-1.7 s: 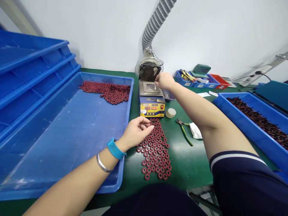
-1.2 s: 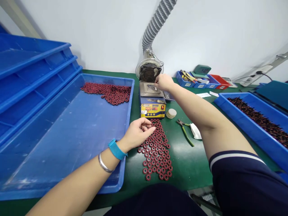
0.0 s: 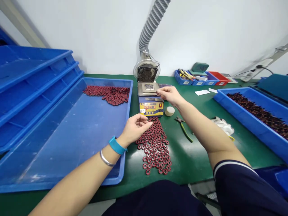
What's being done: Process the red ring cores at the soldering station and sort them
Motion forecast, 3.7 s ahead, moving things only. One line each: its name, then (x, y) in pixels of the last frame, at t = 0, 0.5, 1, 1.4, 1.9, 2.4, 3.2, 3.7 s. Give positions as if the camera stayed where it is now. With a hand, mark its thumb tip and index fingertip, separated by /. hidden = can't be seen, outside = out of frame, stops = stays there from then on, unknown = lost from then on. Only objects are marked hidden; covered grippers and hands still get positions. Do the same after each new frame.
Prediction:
red wound ring core: (158, 91) (157, 86) (158, 86) (159, 85) (153, 121) (133, 109) (108, 117) (108, 117)
red wound ring core: hidden hidden hidden hidden hidden hidden (169, 136) (158, 133)
left hand: (154, 123)/(148, 122) (153, 124)/(149, 123) (154, 125)/(149, 123) (154, 125)/(149, 123) (158, 127)/(151, 124) (136, 112)/(132, 110) (159, 132)/(153, 122) (165, 138)/(151, 138)
right hand: (156, 91)/(157, 94) (157, 86)/(158, 88) (158, 86)/(158, 87) (157, 85)/(159, 87) (154, 121)/(156, 117) (173, 133)/(173, 130) (173, 139)/(169, 134) (160, 139)/(159, 135)

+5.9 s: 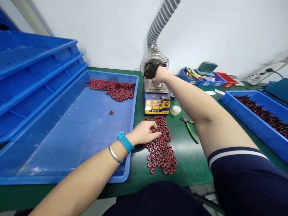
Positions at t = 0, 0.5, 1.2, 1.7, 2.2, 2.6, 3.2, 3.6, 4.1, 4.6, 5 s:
red wound ring core: (153, 80) (157, 74) (166, 124) (159, 123) (122, 118) stops
left hand: (161, 133)/(156, 133) (161, 132)/(157, 132) (172, 130)/(163, 125) (163, 125)/(157, 122) (124, 118)/(118, 117) (143, 114)/(137, 111) (170, 146)/(165, 139) (168, 137)/(161, 143) (164, 124)/(158, 131) (173, 147)/(161, 133) (171, 136)/(159, 137)
right hand: (152, 81)/(154, 74) (156, 73)/(160, 75) (166, 128)/(167, 126) (171, 130)/(172, 124) (173, 141)/(171, 136) (172, 137)/(172, 135) (169, 140)/(170, 138) (170, 142)/(170, 141) (177, 137)/(174, 132) (172, 135)/(166, 132) (171, 137)/(165, 137)

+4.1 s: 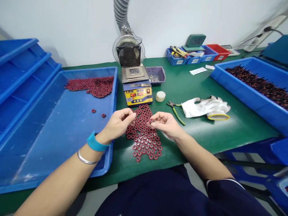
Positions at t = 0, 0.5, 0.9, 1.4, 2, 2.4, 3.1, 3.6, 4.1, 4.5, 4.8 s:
red wound ring core: (149, 123) (139, 124) (140, 126) (141, 126) (146, 117) (139, 118) (130, 72) (113, 86) (124, 64) (127, 67) (126, 68)
left hand: (137, 114)/(132, 123) (145, 135)/(135, 123) (143, 125)/(133, 129) (140, 124)/(133, 132) (136, 117)/(133, 114) (140, 120)/(135, 119) (140, 127)/(137, 125) (123, 108)/(122, 102) (133, 114)/(131, 108) (135, 115)/(133, 109) (136, 116)/(133, 110)
right hand: (150, 125)/(151, 121) (143, 124)/(140, 121) (142, 126)/(139, 127) (145, 126)/(140, 125) (149, 115)/(146, 115) (143, 115)/(142, 116) (133, 78)/(134, 71) (121, 90)/(120, 85) (127, 63)/(129, 61) (128, 67)/(130, 61) (129, 68)/(130, 62)

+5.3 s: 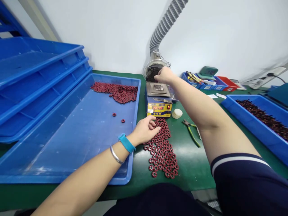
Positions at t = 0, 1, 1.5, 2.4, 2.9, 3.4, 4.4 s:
red wound ring core: (155, 78) (164, 92) (158, 106) (161, 122) (129, 120) (107, 118) (107, 118)
red wound ring core: hidden hidden hidden hidden (170, 135) (173, 133) (175, 143)
left hand: (160, 128)/(157, 122) (160, 127)/(158, 121) (162, 120)/(157, 116) (163, 122)/(157, 122) unknown
right hand: (156, 78)/(157, 77) (160, 87)/(165, 93) (158, 106)/(161, 105) (166, 131)/(168, 125) (171, 139)/(173, 134) (173, 136)/(173, 133) (177, 149)/(173, 144)

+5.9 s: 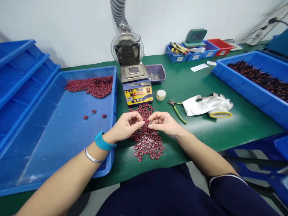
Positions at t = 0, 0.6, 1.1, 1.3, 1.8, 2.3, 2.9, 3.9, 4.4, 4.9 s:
red wound ring core: (148, 122) (160, 122) (172, 136) stops
red wound ring core: hidden hidden hidden hidden (162, 149) (170, 173) (176, 183) (175, 167) (148, 72) (130, 61)
left hand: (146, 123)/(141, 125) (140, 126)/(134, 122) (113, 155)/(108, 166) (111, 156)/(105, 169) (113, 157)/(105, 167) (175, 179)/(163, 172) (159, 185)/(157, 194) (125, 169)/(125, 181) (126, 116)/(120, 122) (131, 126)/(128, 125)
right hand: (148, 128)/(149, 122) (165, 130)/(163, 122) (174, 141)/(173, 136) (177, 150)/(176, 146) (163, 151)/(164, 147) (171, 182)/(172, 168) (180, 191)/(177, 179) (176, 174)/(176, 165) (144, 72)/(148, 73) (130, 60)/(131, 59)

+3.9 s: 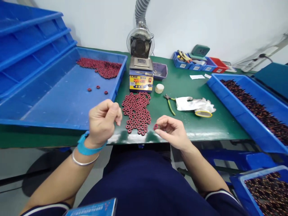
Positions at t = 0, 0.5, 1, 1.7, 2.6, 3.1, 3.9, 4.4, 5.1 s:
red wound ring core: (160, 121) (160, 121) (160, 121) (160, 121) (160, 121) (160, 121) (157, 113) (144, 98) (144, 101)
red wound ring core: (156, 127) (153, 59) (141, 53) (138, 59) (129, 60) (124, 87) hidden hidden hidden
left hand: (123, 106)/(119, 120) (128, 89)/(122, 94) (129, 101)/(127, 100) (129, 102)/(127, 101) (126, 88)/(124, 88) (123, 89)/(120, 90) (116, 94)/(111, 91) (145, 96)/(143, 96) (144, 100)/(143, 100)
right hand: (155, 131)/(157, 127) (150, 58)/(153, 61) (141, 52)/(142, 51) (139, 57)/(138, 56) (126, 58)/(131, 61) (126, 91)/(126, 87) (157, 114)/(157, 113) (142, 101)/(143, 96) (145, 102)/(145, 102)

